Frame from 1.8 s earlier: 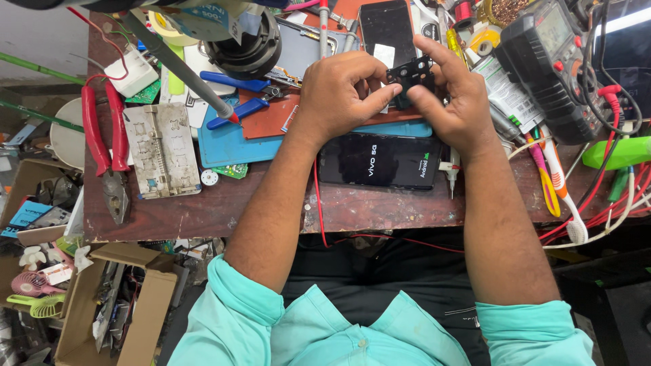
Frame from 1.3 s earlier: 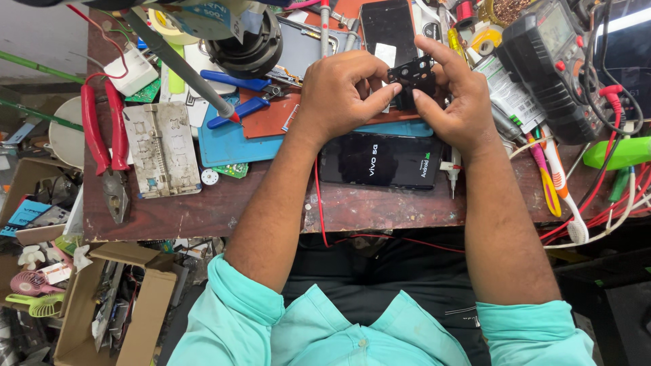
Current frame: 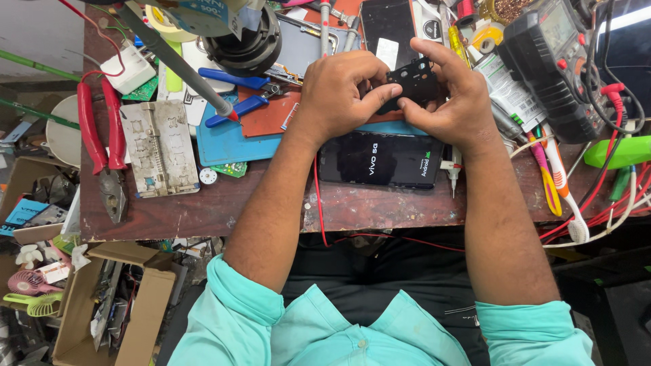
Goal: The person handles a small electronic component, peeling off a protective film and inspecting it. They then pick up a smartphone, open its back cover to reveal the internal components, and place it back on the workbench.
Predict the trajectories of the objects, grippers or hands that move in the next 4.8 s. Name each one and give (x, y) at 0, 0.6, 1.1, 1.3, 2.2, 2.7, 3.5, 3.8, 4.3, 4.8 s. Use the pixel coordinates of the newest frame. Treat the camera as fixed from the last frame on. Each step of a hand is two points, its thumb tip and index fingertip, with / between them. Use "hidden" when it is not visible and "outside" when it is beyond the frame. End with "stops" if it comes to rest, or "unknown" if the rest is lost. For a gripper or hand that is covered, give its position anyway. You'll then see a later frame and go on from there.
left hand: (398, 91)/(381, 85) (397, 91)/(379, 85) (397, 91)/(380, 85) (397, 90)/(379, 86) (396, 78)/(377, 78) stops
right hand: (403, 103)/(417, 44) (402, 101)/(415, 45) (403, 102)/(416, 46) (402, 98)/(416, 46) (508, 31)/(513, 15) unknown

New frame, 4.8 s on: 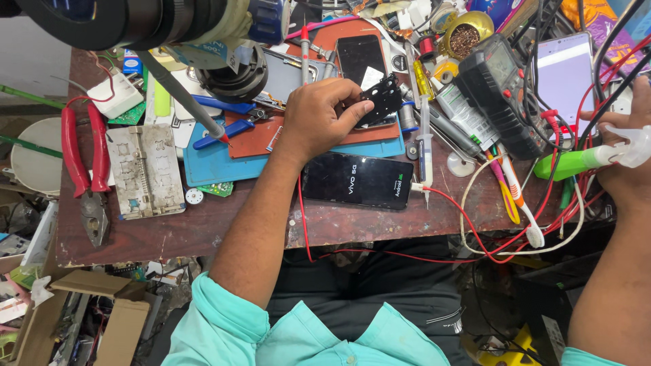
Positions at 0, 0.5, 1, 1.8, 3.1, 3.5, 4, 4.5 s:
left hand: (370, 106)/(353, 106) (370, 106)/(354, 106) (359, 97)/(351, 92) (358, 111)/(351, 98) (354, 103)/(352, 96) (362, 118)/(352, 106) (333, 114)/(349, 105) (332, 92)/(349, 88)
right hand: (599, 113)/(630, 80) (596, 113)/(597, 98) (570, 127)/(589, 112) (390, 108)/(392, 86) (406, 95)/(410, 76) (394, 106)/(399, 82) (401, 107)/(385, 100) (382, 140)/(379, 118)

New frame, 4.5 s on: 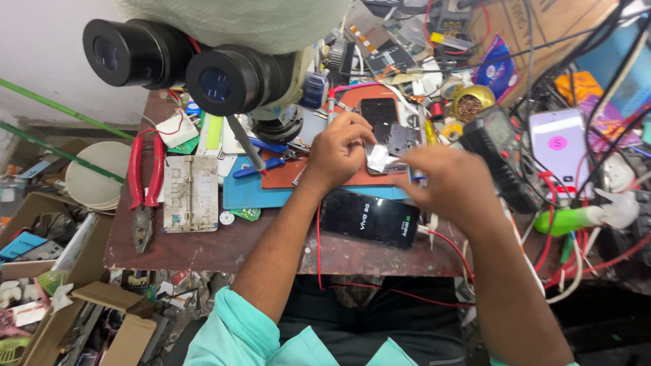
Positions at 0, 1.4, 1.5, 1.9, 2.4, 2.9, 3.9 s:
black Vivo smartphone: (369, 219) (376, 218) (377, 216) (382, 216) (384, 218) (385, 221) (365, 249)
left hand: (357, 142)/(372, 140) (353, 219)/(354, 195) (353, 214)/(352, 194) (354, 211)/(350, 190) (354, 214)/(349, 195) (347, 220)/(343, 204) (326, 226)/(344, 218)
right hand: (398, 187)/(397, 168) (398, 226)/(400, 206) (402, 223)/(404, 201) (429, 216)/(428, 189) (440, 236)/(465, 197) (422, 232)/(435, 206) (410, 266)/(410, 267)

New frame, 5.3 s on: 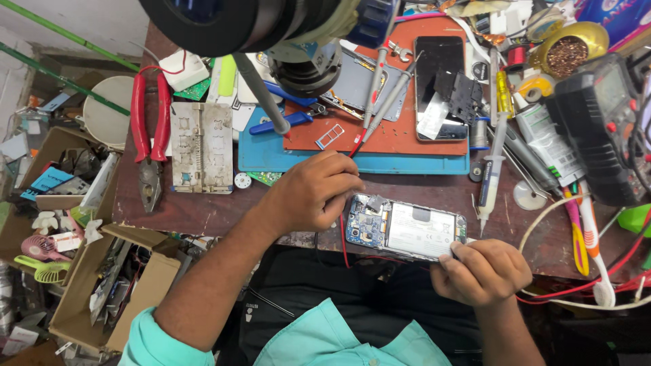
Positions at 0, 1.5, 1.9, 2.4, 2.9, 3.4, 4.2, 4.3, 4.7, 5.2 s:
black Vivo smartphone: (405, 229) (408, 233) (409, 232) (408, 229) (413, 204) (413, 158) stops
left hand: (343, 194)/(358, 188) (339, 215)/(340, 209) (345, 211)/(348, 202) (337, 217)/(336, 207) (364, 212)/(368, 177) (356, 171)/(363, 130) (356, 168)/(362, 124) (355, 168)/(360, 124) (354, 167)/(357, 130) (356, 170)/(358, 130)
right hand: (442, 250)/(449, 255) (446, 255)/(454, 262) (445, 253)/(453, 261) (446, 251)/(451, 256) (475, 227)/(469, 217) (466, 159)/(481, 121) (487, 164)/(498, 131) (488, 165)/(498, 133) (438, 181)/(458, 158) (429, 180)/(457, 150)

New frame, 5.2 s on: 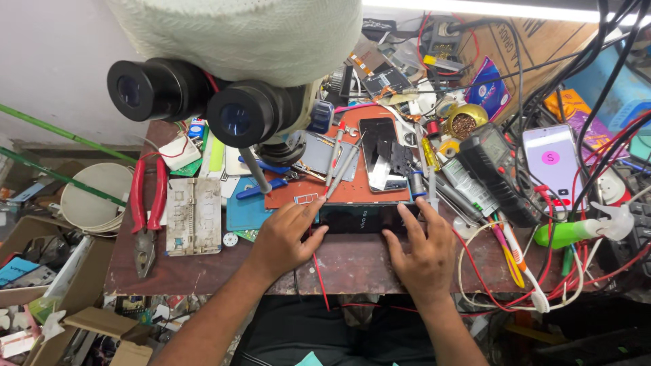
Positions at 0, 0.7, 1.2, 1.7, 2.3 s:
left hand: (324, 230)/(322, 196) (322, 231)/(321, 198) (322, 232)/(321, 198) (322, 229)/(321, 197) (326, 216)/(321, 181)
right hand: (386, 233)/(402, 205) (388, 234)/(402, 212) (388, 234)/(402, 212) (387, 233)/(400, 212) (386, 218)/(397, 196)

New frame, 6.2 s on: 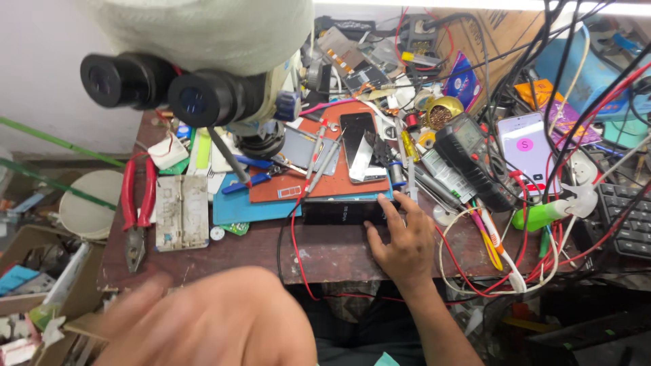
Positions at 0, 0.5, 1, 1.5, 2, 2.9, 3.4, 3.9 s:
left hand: (258, 322)/(258, 297) (340, 226)/(323, 192) (333, 227)/(321, 192) (322, 216)/(310, 188) (308, 209)/(309, 197) (298, 221)/(299, 210) (333, 229)/(296, 242) (325, 221)/(303, 226)

